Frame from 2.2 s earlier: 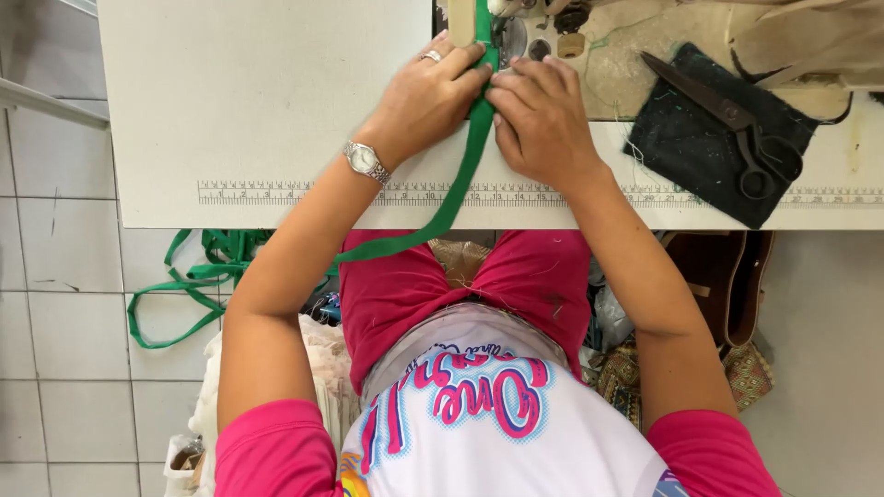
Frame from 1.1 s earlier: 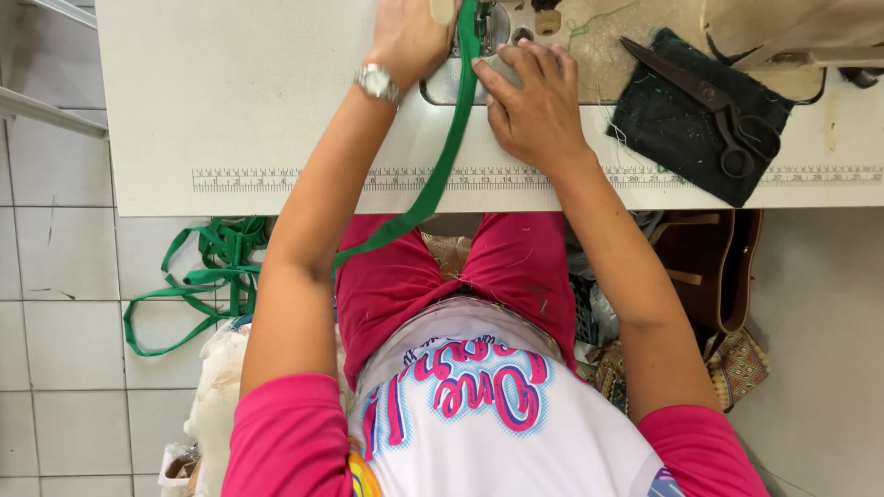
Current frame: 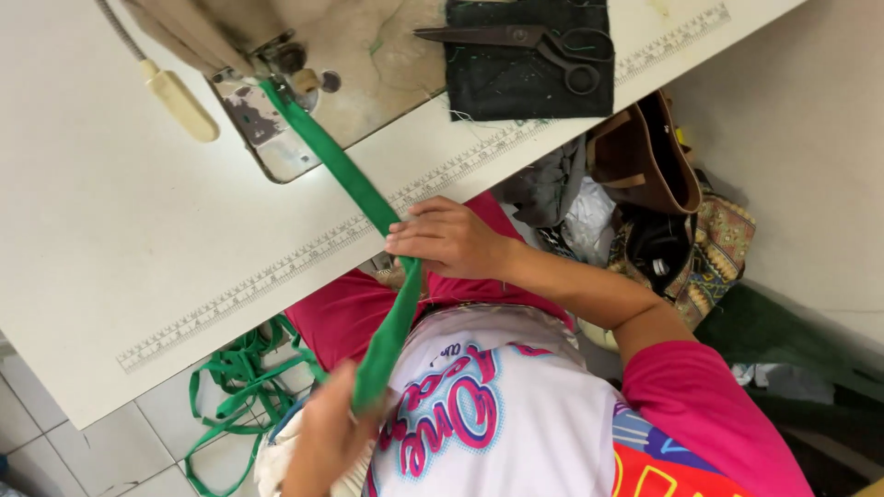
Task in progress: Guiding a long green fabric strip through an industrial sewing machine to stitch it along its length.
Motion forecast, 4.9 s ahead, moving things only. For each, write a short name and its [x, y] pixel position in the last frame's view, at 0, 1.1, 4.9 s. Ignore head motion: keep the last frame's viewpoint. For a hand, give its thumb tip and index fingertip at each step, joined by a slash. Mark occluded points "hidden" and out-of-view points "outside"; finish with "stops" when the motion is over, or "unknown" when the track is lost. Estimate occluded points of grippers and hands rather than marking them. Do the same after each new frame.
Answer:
long green fabric strip: [383, 218] [378, 228] [366, 230]
left hand: [398, 399]/[380, 385] [388, 233]/[372, 212] [385, 243]/[357, 220]
right hand: [394, 262]/[387, 249] outside outside

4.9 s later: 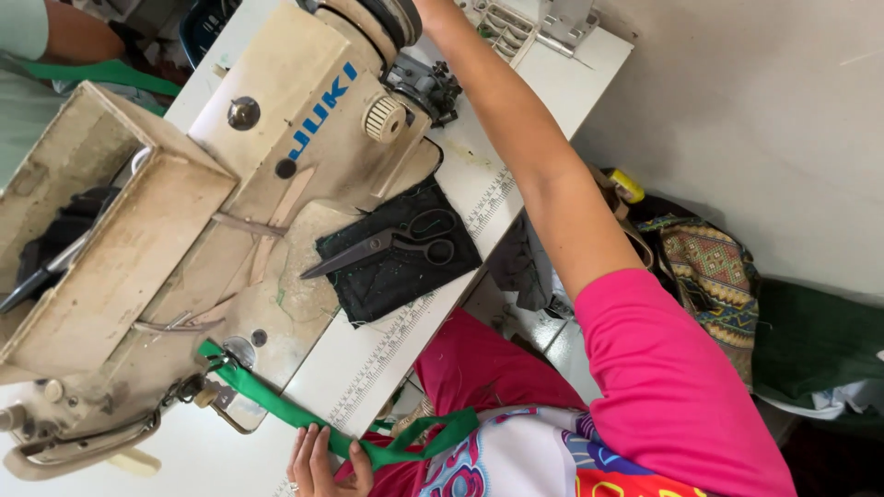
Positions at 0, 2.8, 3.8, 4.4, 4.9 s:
right hand: [487, 25]/outside [452, 47]/[443, 16] [448, 64]/[464, 66] [440, 55]/[430, 30] [457, 67]/[465, 66]

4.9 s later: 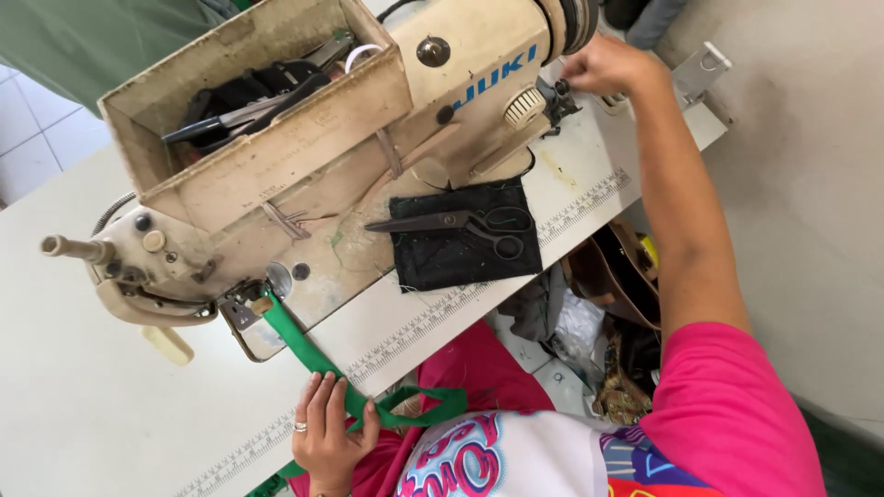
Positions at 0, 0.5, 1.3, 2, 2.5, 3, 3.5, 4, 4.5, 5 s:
long green fabric strip: [341, 389] [345, 393] [315, 366] [317, 365] [312, 368] [318, 369] [325, 383] [321, 372] [335, 382] [336, 373]
left hand: [365, 400]/[342, 381] [364, 397]/[341, 379] [367, 402]/[345, 383] [370, 400]/[346, 381] [367, 405]/[345, 387] [367, 405]/[350, 385] [356, 428]/[352, 405] [346, 407]/[344, 383] [338, 386]/[329, 362] [308, 338]/[303, 321]
right hand: [566, 90]/[573, 93] [562, 78]/[562, 71] [581, 62]/[580, 56] [592, 59]/[597, 52] [592, 102]/[590, 81] [571, 158]/[569, 162] [377, 408]/[359, 411] [364, 395]/[342, 401] [343, 376]/[323, 377] [332, 324]/[303, 328]

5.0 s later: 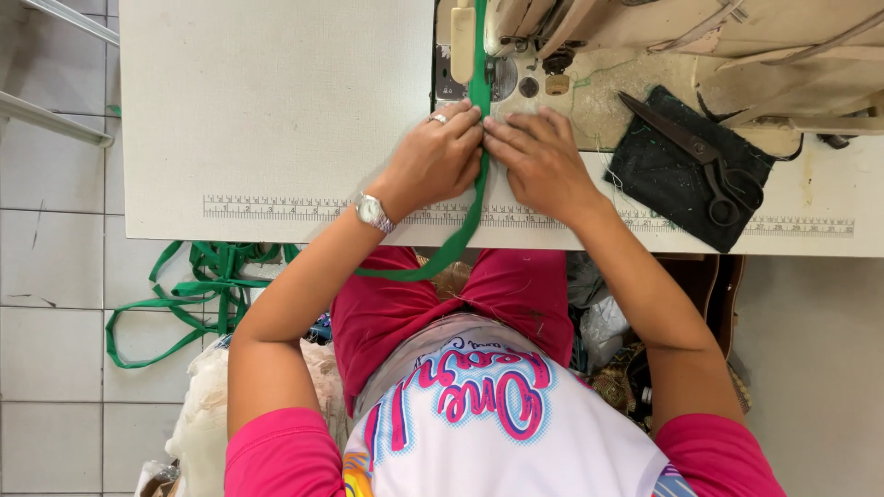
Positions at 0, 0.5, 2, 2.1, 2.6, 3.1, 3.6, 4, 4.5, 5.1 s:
long green fabric strip: [477, 200] [483, 180] [479, 185] [480, 178] [469, 204] [460, 194] [478, 217] [354, 239] [471, 263] [477, 210]
left hand: [482, 150]/[484, 131] [495, 228]/[473, 222] [474, 230]/[485, 222] [472, 224]/[484, 216] [475, 161]/[485, 158] [464, 93]/[468, 93] [451, 306]/[456, 291] [237, 333]/[238, 330] [440, 415]/[462, 364] [481, 251]/[468, 238]
right hand: [507, 155]/[482, 137] [512, 127]/[487, 98] [475, 250]/[469, 245] [483, 243]/[471, 235] [504, 191]/[478, 174] [512, 137]/[481, 110] [504, 134]/[477, 111] [498, 139]/[474, 114] [462, 339]/[450, 321] [469, 287]/[461, 283]

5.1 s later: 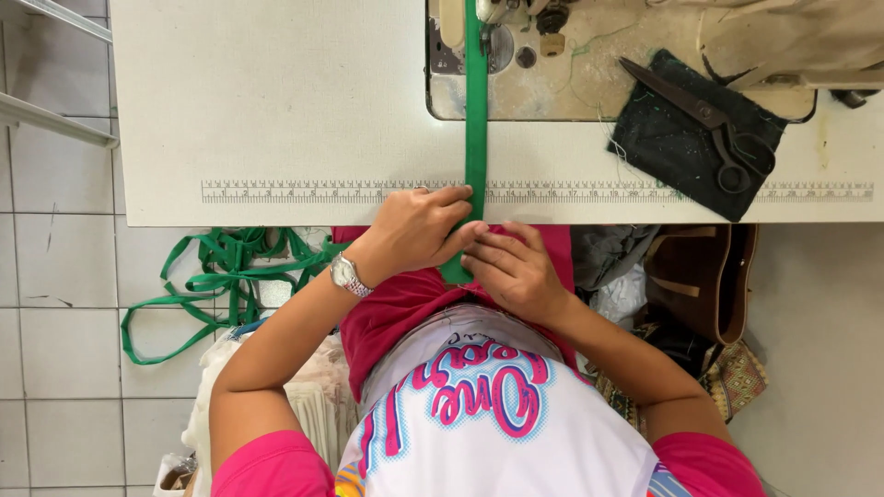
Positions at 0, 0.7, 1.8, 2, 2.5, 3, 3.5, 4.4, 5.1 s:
long green fabric strip: [475, 186] [476, 148] [451, 169] [444, 165] [438, 157] [452, 167] [458, 166] [476, 222] [473, 152]
left hand: [480, 227]/[468, 216] [493, 229]/[482, 208] [457, 116]/[464, 112] [451, 91]/[466, 79] [466, 87]/[464, 73] [474, 65]/[469, 53] [463, 22]/[464, 16] [473, 275]/[462, 269] [472, 196]/[479, 191]
right hand: [470, 265]/[462, 262] [471, 206]/[466, 178] [494, 119]/[480, 94] [502, 104]/[484, 73] [496, 117]/[476, 99] [500, 107]/[476, 80] [512, 96]/[485, 68] [470, 287]/[457, 279] [471, 233]/[459, 229]

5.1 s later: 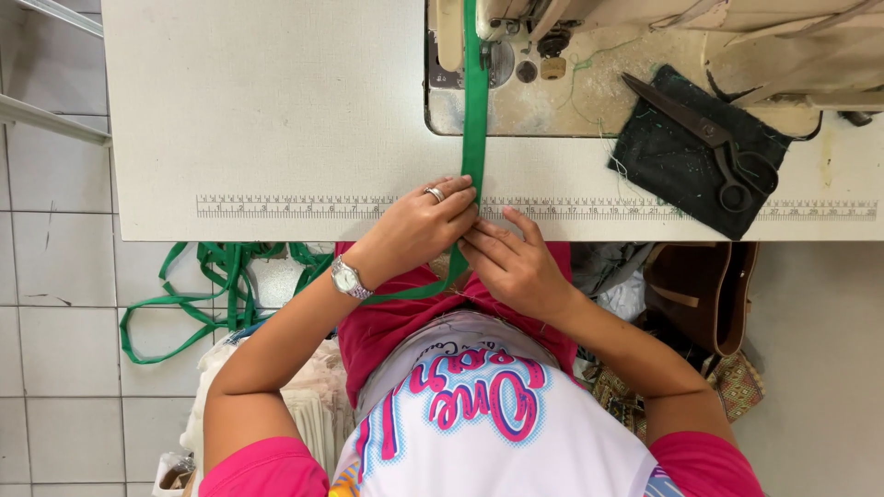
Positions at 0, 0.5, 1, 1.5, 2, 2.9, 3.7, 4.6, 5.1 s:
long green fabric strip: [474, 168] [466, 209] [458, 192] [459, 185] [492, 224] [480, 216] [467, 211] [456, 182] [474, 221]
left hand: [472, 212]/[479, 207] [480, 183]/[485, 152] [483, 118]/[475, 76] [487, 75]/[461, 15] [488, 287]/[468, 291] [470, 235]/[482, 228] [475, 179]/[481, 166] [474, 72]/[476, 22] [479, 297]/[472, 303]
right hand: [471, 251]/[459, 246] [485, 208]/[473, 192] [480, 202]/[466, 180] [495, 136]/[480, 116] [501, 140]/[482, 105] [463, 300]/[458, 292] [472, 200]/[466, 198] [514, 113]/[485, 79] [489, 151]/[472, 119]

